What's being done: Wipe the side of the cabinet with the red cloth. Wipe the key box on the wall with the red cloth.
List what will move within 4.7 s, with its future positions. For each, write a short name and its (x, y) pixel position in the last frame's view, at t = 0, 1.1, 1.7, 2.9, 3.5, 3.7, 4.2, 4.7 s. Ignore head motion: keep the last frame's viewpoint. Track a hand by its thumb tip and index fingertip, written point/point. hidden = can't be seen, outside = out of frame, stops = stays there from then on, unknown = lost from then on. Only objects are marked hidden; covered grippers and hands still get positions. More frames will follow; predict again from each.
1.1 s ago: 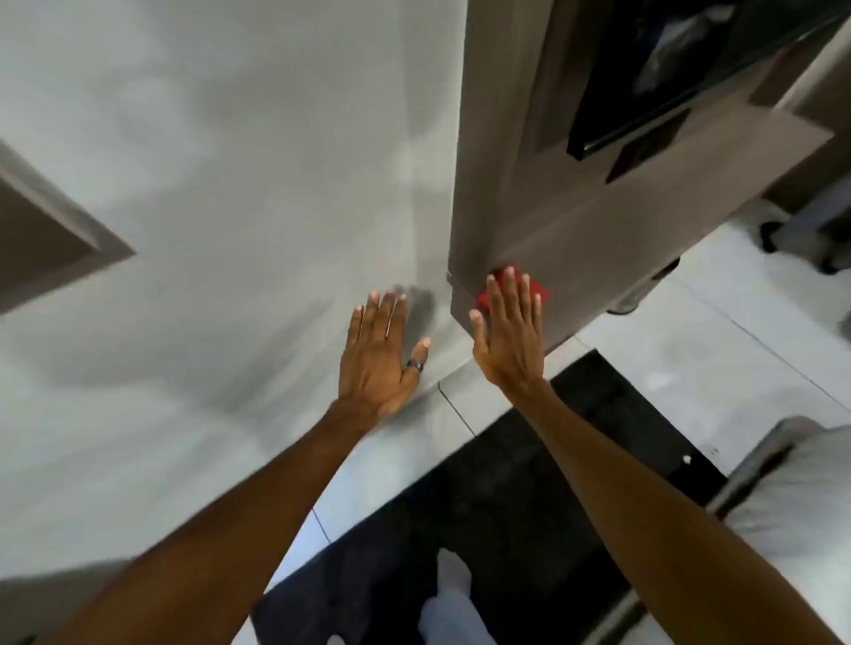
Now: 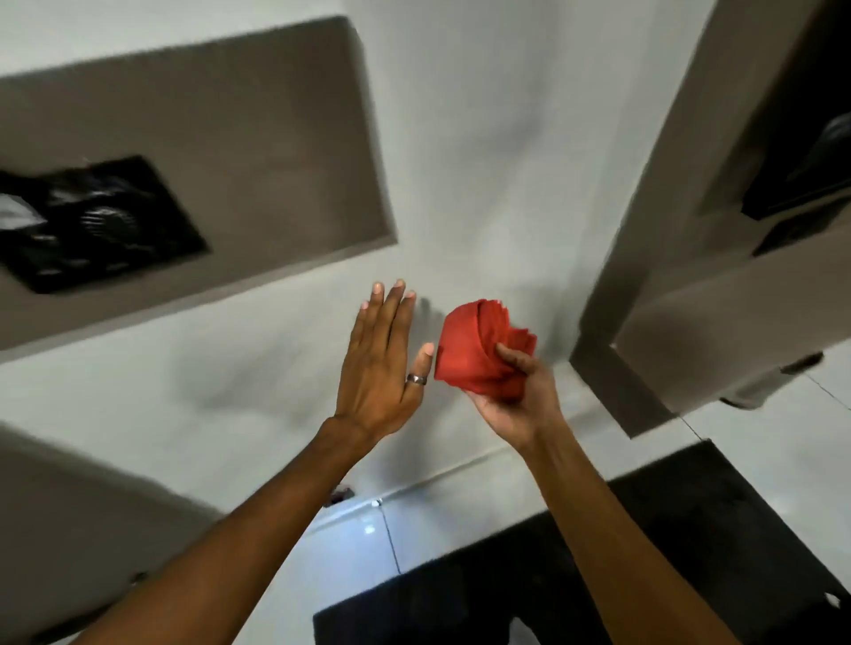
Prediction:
red cloth: (481, 350) (52, 156) (55, 191) (68, 184) (80, 196) (55, 179) (36, 181) (93, 209)
left hand: (425, 341)/(404, 291) outside outside outside outside outside outside outside
right hand: (488, 351)/(479, 323) (43, 199)/(29, 122) (42, 227)/(50, 170) (55, 212)/(47, 148) (43, 214)/(65, 159) (33, 212)/(36, 149) outside/(33, 158) (68, 233)/(74, 174)

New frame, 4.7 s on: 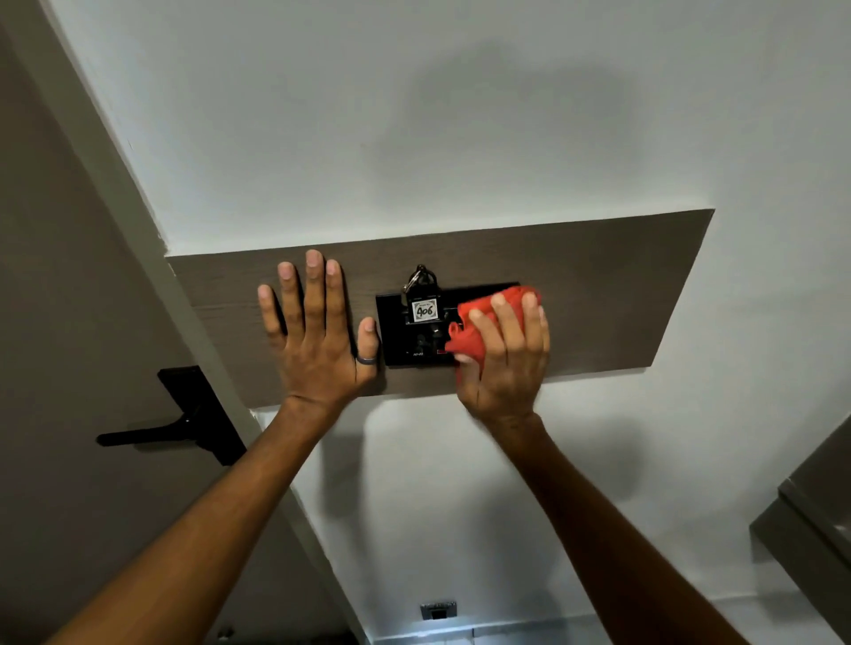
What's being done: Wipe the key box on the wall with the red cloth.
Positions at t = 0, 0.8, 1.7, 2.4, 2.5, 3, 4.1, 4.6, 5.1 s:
red cloth: (489, 321) (507, 321) (508, 326) (420, 328) (450, 324) (461, 325) (483, 277) (498, 302) (712, 512)
left hand: (359, 313)/(319, 260) (360, 313)/(319, 263) (360, 312)/(319, 263) (359, 313)/(321, 263) (360, 313)/(322, 261) (360, 313)/(322, 262) (361, 315)/(322, 265) (359, 312)/(322, 261) (651, 496)/(641, 448)
right hand: (466, 334)/(484, 295) (465, 351)/(470, 307) (464, 351)/(467, 307) (383, 355)/(400, 306) (410, 331)/(437, 288) (430, 325)/(461, 285) (452, 290)/(460, 242) (472, 324)/(477, 282) (733, 476)/(699, 459)

